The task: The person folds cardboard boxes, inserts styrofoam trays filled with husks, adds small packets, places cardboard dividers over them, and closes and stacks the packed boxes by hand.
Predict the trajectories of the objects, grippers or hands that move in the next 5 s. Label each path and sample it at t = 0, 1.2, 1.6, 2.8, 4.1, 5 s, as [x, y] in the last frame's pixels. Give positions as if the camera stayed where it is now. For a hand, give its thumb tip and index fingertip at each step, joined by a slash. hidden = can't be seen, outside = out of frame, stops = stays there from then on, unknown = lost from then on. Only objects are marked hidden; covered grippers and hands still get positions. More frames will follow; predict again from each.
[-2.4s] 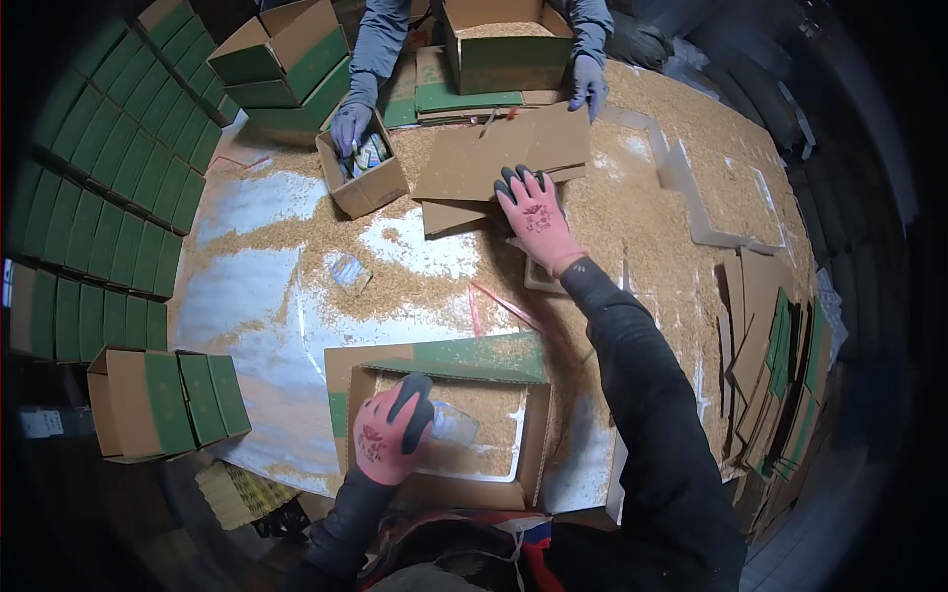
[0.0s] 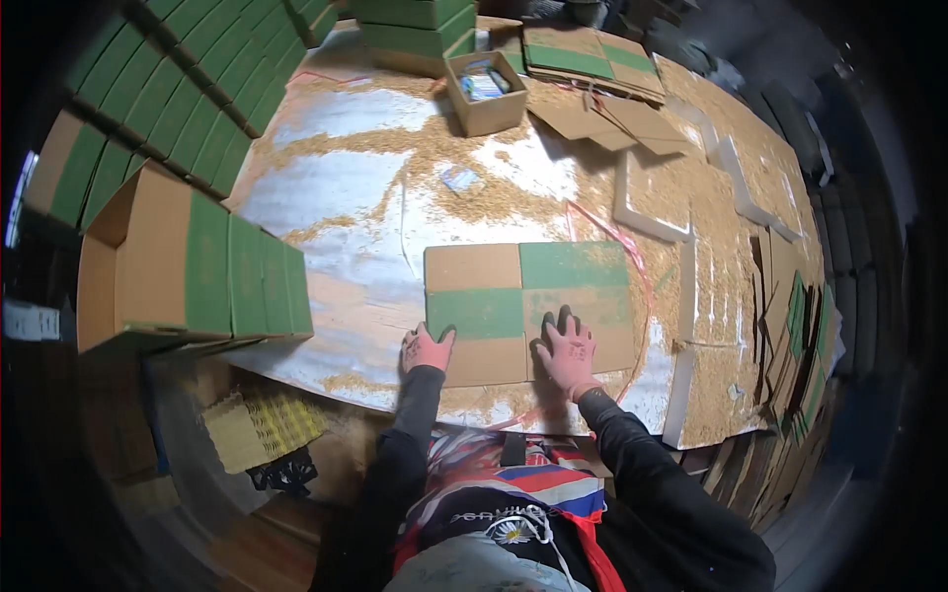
green and brown cardboard box: [527, 312] [559, 270] [572, 277] [510, 305] [591, 312] [588, 315]
styrofoam tray of husks: [717, 394] [717, 394] [717, 394] [690, 386] [596, 315] [619, 317]
large brown cardboard sheet: [778, 296] [778, 296] [778, 296] [778, 296] [778, 296] [786, 278]
left hand: [450, 332]/[422, 326] [545, 242]/[571, 218] [568, 298]/[603, 285] [457, 255]/[451, 229] [510, 248]/[508, 221] [536, 266]/[530, 234]
right hand: [541, 343]/[549, 319] [631, 324]/[627, 316] [617, 339]/[637, 295] [696, 437]/[691, 432] [662, 334]/[687, 322] [770, 324]/[780, 317]

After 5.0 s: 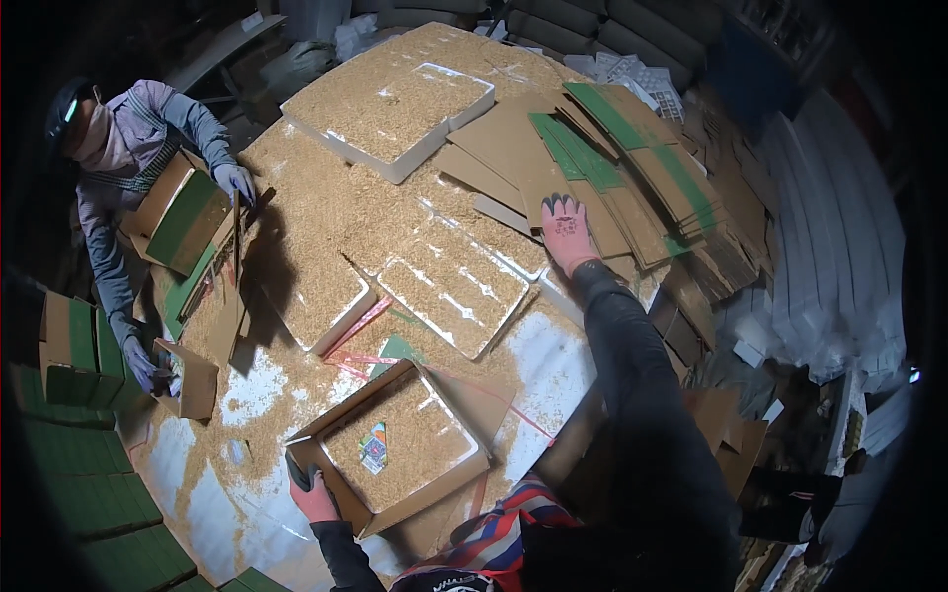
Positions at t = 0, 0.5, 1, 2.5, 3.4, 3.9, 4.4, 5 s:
large brown cardboard sheet: [515, 155] [404, 194] [254, 294] [235, 309] [258, 318] stops
creased cardboard divider: hidden hidden hidden [255, 344] [271, 366] [223, 415] [232, 378] [363, 251]
plain cardboard divider: hidden hidden hidden hidden hidden [279, 233] [380, 265] [380, 265]
left hand: [318, 471]/[293, 455] [307, 439]/[247, 423] [205, 395]/[178, 370] [232, 361]/[216, 341] [285, 388]/[229, 371] [229, 462]/[210, 450] [216, 432]/[208, 422] [261, 456]/[244, 453]
right hand: [549, 217]/[550, 198] [470, 221]/[476, 214] [341, 303]/[361, 222] [295, 330]/[265, 310] [303, 349]/[310, 340] [329, 229]/[341, 215] [281, 359]/[273, 331] [422, 285]/[416, 258]

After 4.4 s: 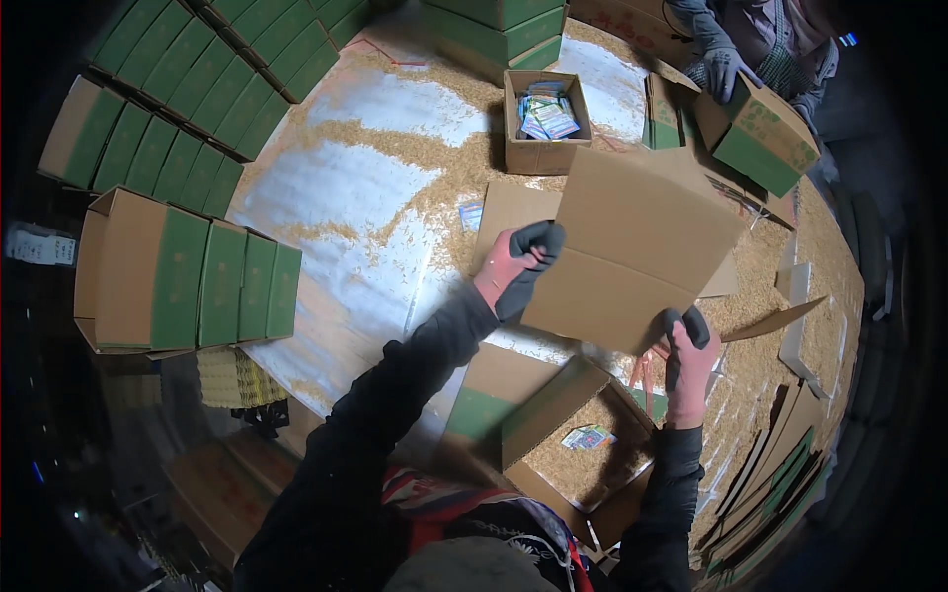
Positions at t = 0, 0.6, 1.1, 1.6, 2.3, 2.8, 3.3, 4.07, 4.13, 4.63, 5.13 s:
green and brown cardboard box: [581, 451] [581, 451] [581, 451] [581, 451] [581, 451] [584, 418] [85, 228] [96, 258] stops
green and brown cardboard box: [489, 407] [489, 407] [489, 407] [489, 407] [489, 407] [489, 407] [489, 407] [547, 428] [551, 433] [541, 310] [395, 190]
small printed packet: [471, 216] [462, 216] [610, 439] [625, 499] hidden hidden hidden hidden hidden hidden hidden
creased cardboard divider: [630, 249] [771, 405] [751, 474] [651, 457] [599, 439] [323, 337] [90, 175] hidden hidden hidden hidden
left hand: [539, 222]/[542, 201] [464, 234]/[457, 210] [584, 412]/[608, 392] [553, 373]/[565, 346] [587, 311]/[588, 263] [536, 393]/[536, 350] [121, 288]/[118, 273] [456, 399]/[456, 378] [451, 407]/[461, 374] [354, 357]/[347, 341] [366, 352]/[335, 341]
right hand: [672, 324]/[686, 295] [752, 470]/[765, 454] [717, 552]/[734, 543] [648, 516]/[663, 507] [570, 489]/[573, 472] [622, 459]/[648, 432] [112, 219]/[160, 170] [555, 489]/[583, 464] [569, 501]/[596, 475] [590, 383]/[590, 362] [435, 167]/[456, 167]

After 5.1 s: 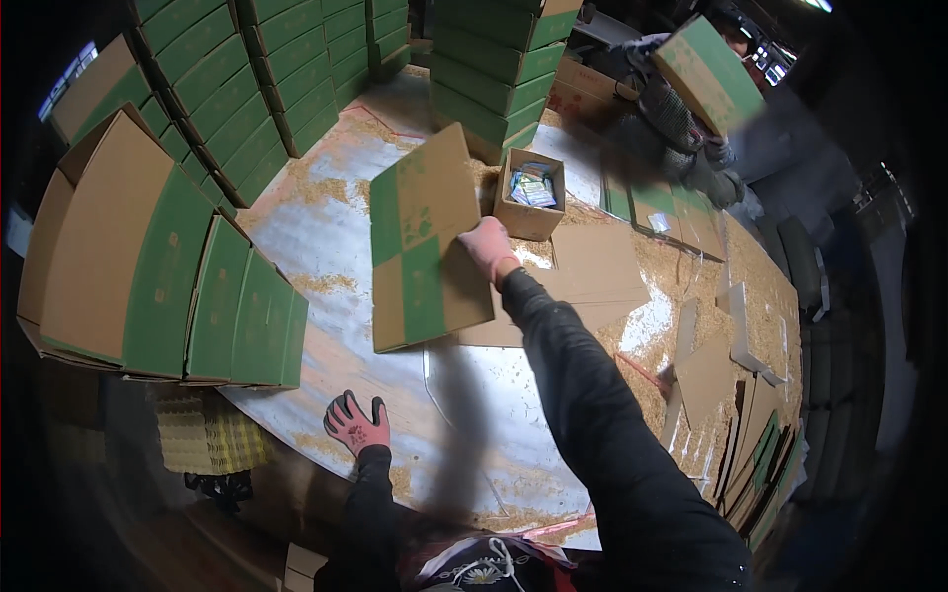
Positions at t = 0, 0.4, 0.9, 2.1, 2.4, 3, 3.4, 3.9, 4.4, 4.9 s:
green and brown cardboard box: [427, 244] [541, 394] [676, 460] [619, 448] [613, 445] [577, 464] [562, 456] [565, 459] [579, 457] [545, 436]
styrofoam tray of husks: [700, 452] [700, 452] [700, 452] [700, 452] [700, 452] [700, 452] [686, 440] [687, 412] [703, 432] [632, 468]
left hand: [383, 400]/[352, 389] [343, 377]/[319, 362] [606, 425]/[619, 391] [597, 450]/[623, 437] [637, 409]/[652, 358] [508, 413]/[503, 384] [514, 400]/[514, 374] [523, 406]/[518, 378] [543, 401]/[538, 371] [573, 393]/[573, 374]
right hand: [469, 226]/[481, 228] [600, 476]/[608, 449] [669, 463]/[671, 452] [625, 521]/[655, 484] [626, 479]/[681, 457] [624, 477]/[634, 460] [684, 451]/[688, 470] [685, 435]/[681, 453] [721, 470]/[715, 456] [680, 497]/[677, 483]

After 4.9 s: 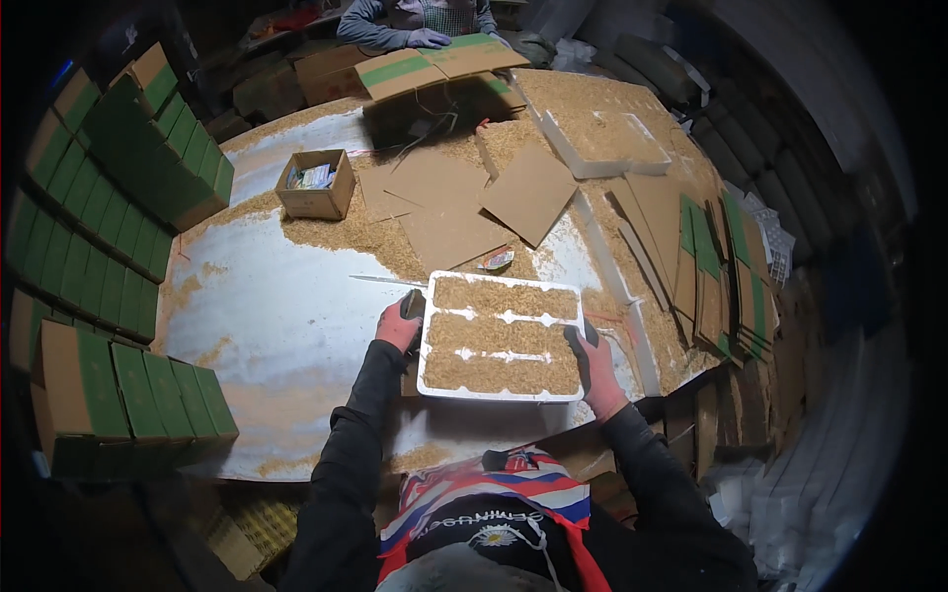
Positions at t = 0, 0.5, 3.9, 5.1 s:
green and brown cardboard box: [415, 363] [486, 366] [486, 366] [482, 354]
styrofoam tray of husks: [502, 337] [489, 359] [489, 359] hidden
plain cardboard divider: [529, 192] [529, 192] [530, 250] [491, 341]
brown cardboard divider: hidden hidden [398, 274] [530, 180]
left hand: [413, 313]/[406, 298] [419, 296]/[412, 280] [376, 286]/[367, 272] [440, 342]/[423, 292]
right hand: [564, 332]/[556, 322] [564, 282]/[564, 260] [562, 295]/[565, 284] [569, 364]/[559, 348]

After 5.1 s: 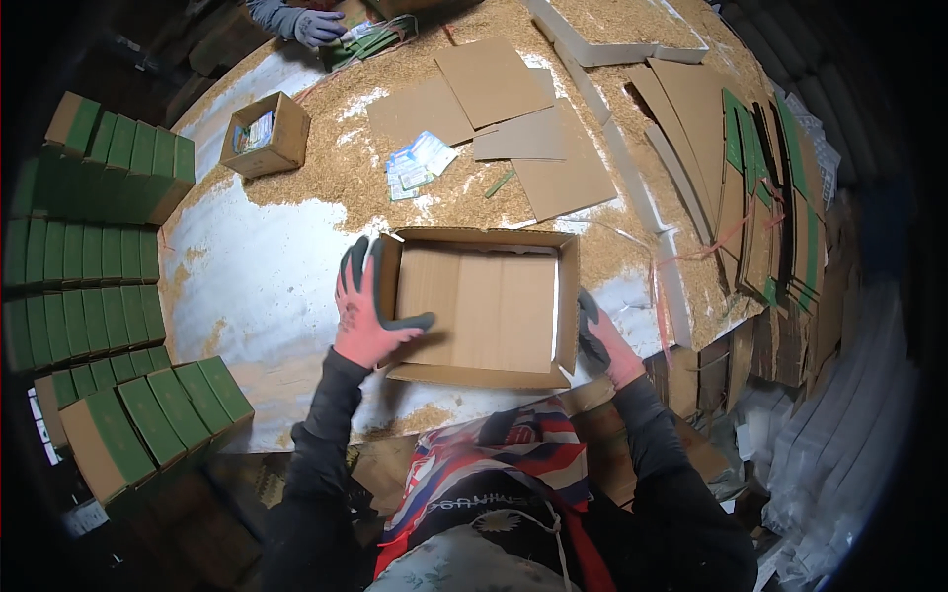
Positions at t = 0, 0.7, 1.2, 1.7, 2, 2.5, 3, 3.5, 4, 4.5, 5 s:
green and brown cardboard box: [477, 308] [464, 292] [74, 311] [86, 419] hidden hidden hidden hidden hidden hidden hidden
plain cardboard divider: [477, 308] [467, 286] hidden hidden hidden hidden hidden hidden hidden hidden hidden
bundle of flattened green and brown boxes: [770, 200] [770, 200] [770, 200] [770, 200] [770, 200] [783, 211] [775, 194] [638, 115] [474, 285] [503, 283] [503, 283]
large brown cardboard sheets: [684, 141] [684, 141] [684, 141] [684, 141] [684, 141] [684, 141] [684, 141] [684, 141] [684, 141] [699, 157] [748, 146]
left hand: [414, 315]/[385, 256] [428, 304]/[389, 269] [127, 528]/[126, 534] [156, 451]/[147, 455] [229, 352]/[213, 334] [732, 177]/[702, 153] [758, 189]/[743, 188] [469, 156]/[447, 108] [325, 258]/[319, 233] [653, 204]/[642, 186] [712, 178]/[694, 175]
right hand: [584, 321]/[575, 289] [514, 310]/[548, 258] [169, 310]/[167, 290] [117, 430]/[116, 389] [425, 319]/[442, 268] [819, 239]/[820, 244] [809, 232]/[802, 225] [744, 222]/[732, 179] [517, 387]/[517, 381] [753, 168]/[766, 164] [769, 182]/[778, 181]

